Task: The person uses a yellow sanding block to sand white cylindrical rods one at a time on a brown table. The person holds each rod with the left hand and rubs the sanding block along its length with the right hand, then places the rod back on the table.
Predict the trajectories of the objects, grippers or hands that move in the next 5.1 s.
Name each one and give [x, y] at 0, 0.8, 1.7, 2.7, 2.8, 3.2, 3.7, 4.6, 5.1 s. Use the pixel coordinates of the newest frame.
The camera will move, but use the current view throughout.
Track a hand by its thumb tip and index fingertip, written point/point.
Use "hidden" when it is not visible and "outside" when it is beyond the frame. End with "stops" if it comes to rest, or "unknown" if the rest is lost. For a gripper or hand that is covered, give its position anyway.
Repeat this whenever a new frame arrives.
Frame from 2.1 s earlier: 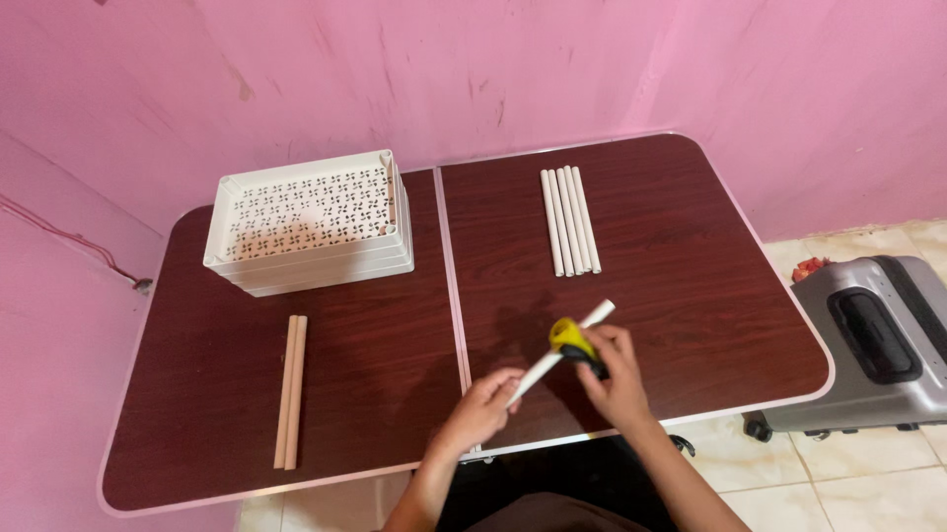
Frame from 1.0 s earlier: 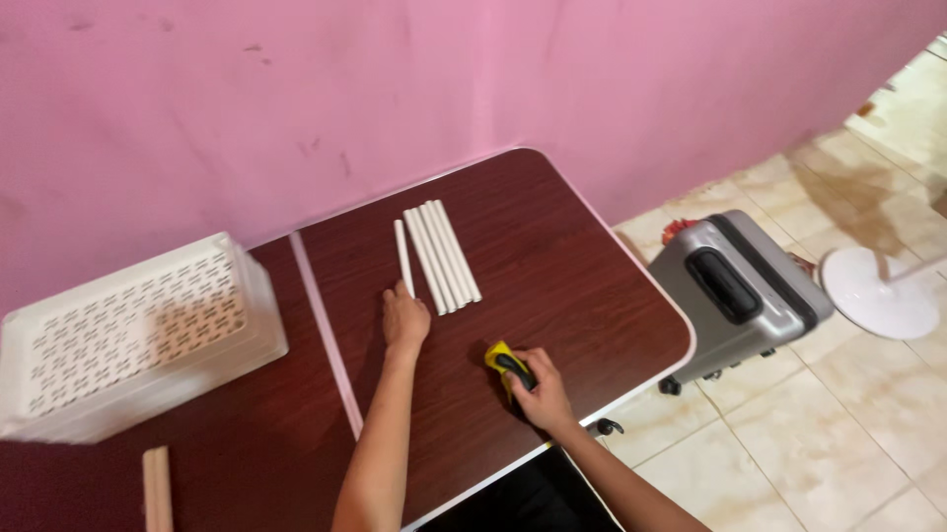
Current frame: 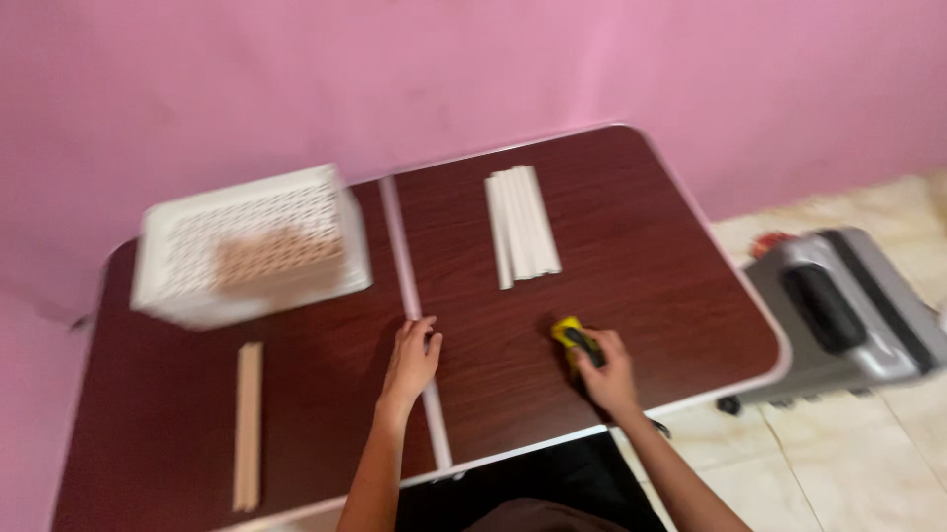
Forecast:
yellow and black sanding block: [576, 341] [540, 347] [535, 365] [462, 362] [476, 339] [475, 338] [492, 311] [477, 354] [474, 348]
white cylindrical rod: [254, 426] [246, 389] [424, 372] [476, 351] stops
left hand: [437, 337]/[431, 319] [274, 438]/[260, 423] [418, 410]/[414, 390] [466, 384]/[460, 390] stops
right hand: [578, 350]/[582, 332] [541, 350]/[543, 335] [538, 369]/[536, 351] [476, 377]/[464, 348] [490, 355]/[482, 329] [486, 359]/[480, 330] [499, 330]/[497, 303] [486, 368]/[481, 344] [480, 366]/[482, 340]

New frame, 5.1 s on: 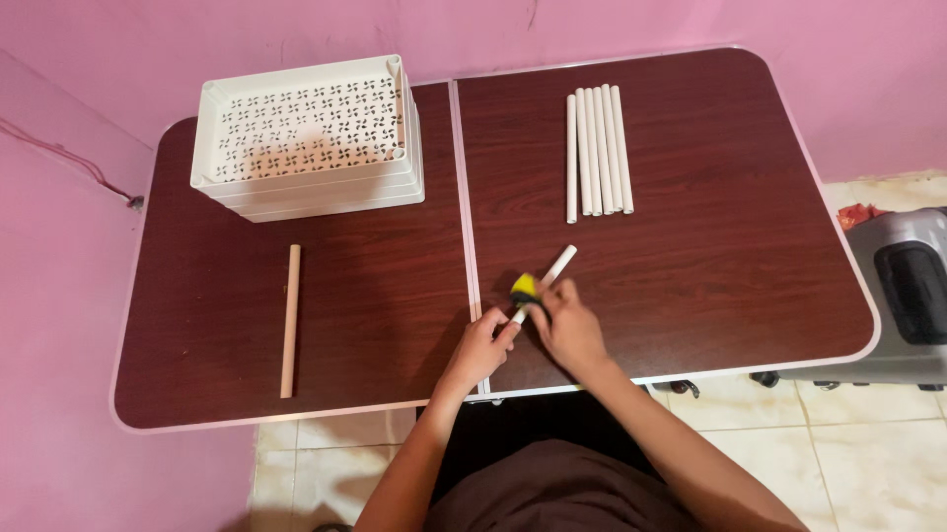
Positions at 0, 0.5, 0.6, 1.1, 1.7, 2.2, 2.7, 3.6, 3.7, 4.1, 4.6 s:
yellow and black sanding block: [527, 291] [551, 266] [535, 288] [533, 274] [526, 271] [573, 260] [572, 265] [562, 278] [580, 266] [549, 289] [533, 302]
white cylindrical rod: [537, 294] [536, 297] [536, 295] [531, 293] [527, 292] [537, 307] [543, 307] [540, 313] [544, 310] [536, 313] [542, 296]
left hand: [519, 325]/[509, 332] [518, 326]/[508, 335] [517, 325]/[507, 333] [513, 322]/[505, 330] [512, 322]/[501, 330] [519, 336]/[506, 332] stops
right hand: [531, 310]/[536, 284] [559, 284]/[558, 260] [545, 306]/[542, 278] [542, 293]/[544, 265] [533, 293]/[536, 263] [577, 282]/[582, 251] [580, 281]/[580, 254] [570, 295]/[574, 270] [584, 280]/[589, 259] [559, 307]/[556, 279] [547, 326]/[542, 293]

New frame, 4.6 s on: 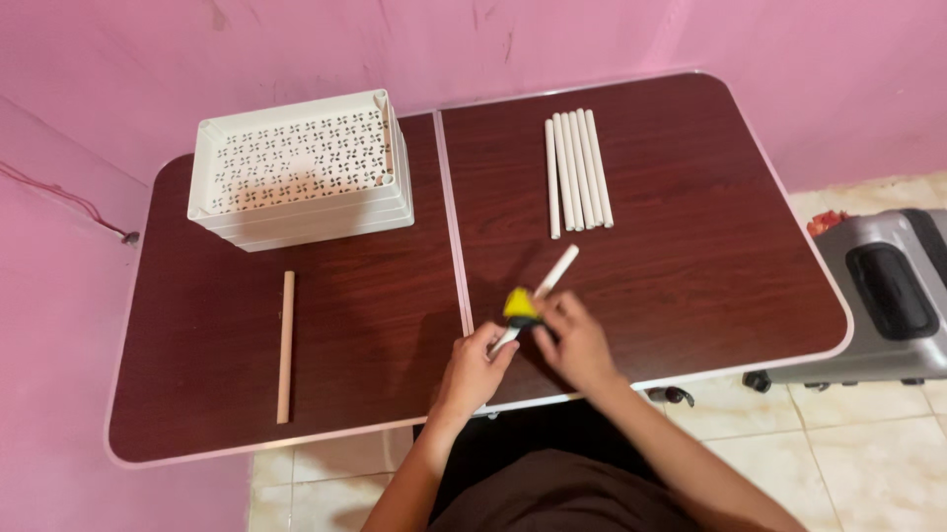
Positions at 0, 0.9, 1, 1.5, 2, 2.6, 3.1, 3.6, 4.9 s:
yellow and black sanding block: [522, 309] [591, 276] [552, 308] [571, 284] [594, 265] [565, 282] [585, 266] [578, 277] [551, 305]
white cylindrical rod: [531, 303] [549, 321] [544, 313] [543, 317] [552, 316] [535, 319] stops
left hand: [515, 345]/[505, 340] [529, 368]/[523, 358] [524, 361]/[520, 349] [525, 366]/[521, 358] [529, 372]/[525, 364] [514, 369]/[511, 359] stops
right hand: [537, 332]/[531, 300] [595, 296]/[603, 258] [562, 332]/[560, 293] [578, 308]/[576, 271] [600, 285]/[599, 248] [574, 305]/[572, 270] [591, 285]/[591, 247] [585, 297]/[583, 261] [559, 326]/[552, 289]

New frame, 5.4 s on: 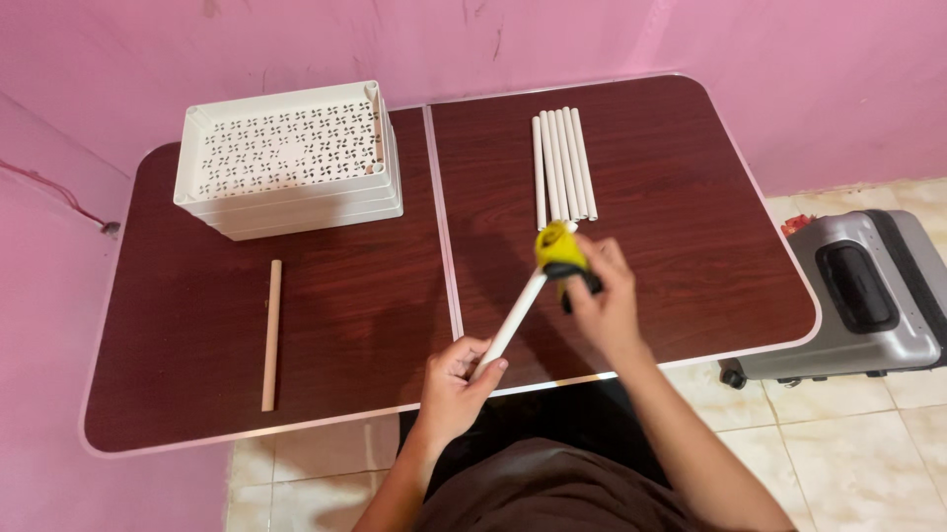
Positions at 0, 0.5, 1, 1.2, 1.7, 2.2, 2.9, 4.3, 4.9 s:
yellow and black sanding block: [562, 256] [580, 285] [600, 311] [624, 309] [619, 299] [578, 261] [539, 323] [588, 248] [591, 258]
white cylindrical rod: [522, 304] [539, 314] [563, 333] [573, 348] [561, 355] [530, 317] [545, 286] [538, 306] [546, 311]
left hand: [505, 361]/[503, 351] [506, 371]/[510, 359] [531, 396]/[524, 381] [539, 411]/[536, 393] [531, 411]/[524, 398] [504, 379]/[501, 363] [526, 355]/[533, 326] [520, 363]/[518, 326] [524, 372]/[526, 338]
right hand: [565, 276]/[563, 239] [591, 303]/[589, 263] [616, 332]/[611, 291] [632, 331]/[633, 289] [623, 316]/[627, 278] [582, 279]/[578, 245] [556, 333]/[545, 298] [596, 268]/[593, 231] [595, 280]/[593, 242]

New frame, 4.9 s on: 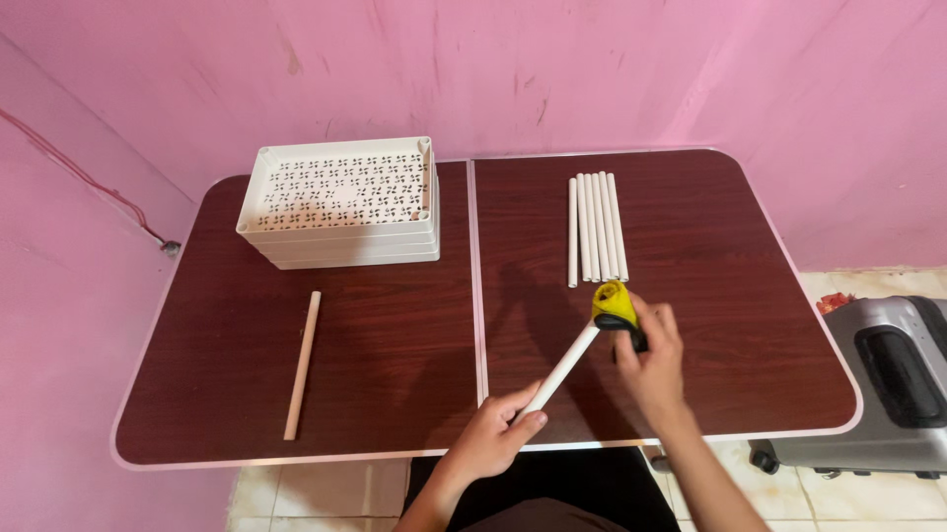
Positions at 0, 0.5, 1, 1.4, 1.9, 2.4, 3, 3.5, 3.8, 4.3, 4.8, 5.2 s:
yellow and black sanding block: [617, 310] [619, 312] [583, 330] [548, 363] [539, 369] [540, 364] [543, 364] [559, 347] [594, 314] [581, 337] [557, 375] [572, 375]
white cylindrical rod: [570, 359] [568, 364] [561, 350] [557, 335] [554, 340] [547, 354] [555, 348] [556, 347] [555, 359] [555, 363] [557, 367] [563, 371]
left hand: [543, 418]/[548, 384] [543, 423]/[544, 387] [538, 407]/[539, 372] [538, 391]/[544, 369] [537, 395]/[543, 376] [527, 407]/[526, 374] [533, 401]/[536, 381] [532, 403]/[536, 363] [527, 417]/[533, 375] [529, 416]/[537, 375] [535, 415]/[537, 374] [530, 428]/[539, 386]
right hand: [620, 332]/[620, 295] [621, 329]/[619, 298] [593, 349]/[585, 316] [559, 380]/[551, 339] [548, 385]/[543, 346] [546, 384]/[541, 348] [552, 379]/[548, 346] [563, 368]/[559, 335] [596, 337]/[592, 307] [588, 358]/[584, 323] [568, 394]/[559, 356] [579, 396]/[576, 357]

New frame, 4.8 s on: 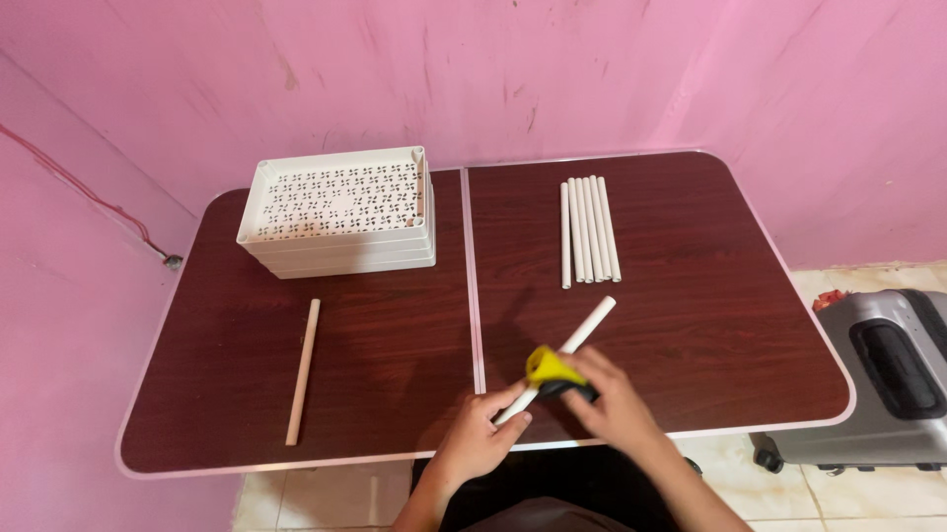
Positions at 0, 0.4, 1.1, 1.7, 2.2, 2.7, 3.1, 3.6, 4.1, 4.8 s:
yellow and black sanding block: [555, 372] [569, 371] [563, 406] [557, 395] [552, 366] [563, 335] [515, 348] [551, 285] [534, 295] [545, 296]
white cylindrical rod: [553, 364] [560, 368] [563, 393] [550, 382] [544, 353] [540, 337] [521, 320] [514, 316] [512, 308] [512, 325]
left hand: [533, 412]/[534, 372] [529, 424]/[537, 383] [529, 447]/[539, 404] [519, 435]/[524, 393] [515, 406]/[523, 367] [515, 389]/[519, 348] [501, 367]/[506, 343] [494, 366]/[498, 330] [494, 357]/[499, 324] [497, 374]/[502, 338]
right hand: [566, 390]/[556, 353] [576, 393]/[573, 354] [572, 424]/[569, 385] [560, 413]/[554, 376] [555, 385]/[548, 350] [566, 350]/[562, 316] [523, 363]/[514, 327] [555, 302]/[554, 269] [534, 309]/[532, 277] [548, 317]/[544, 283]

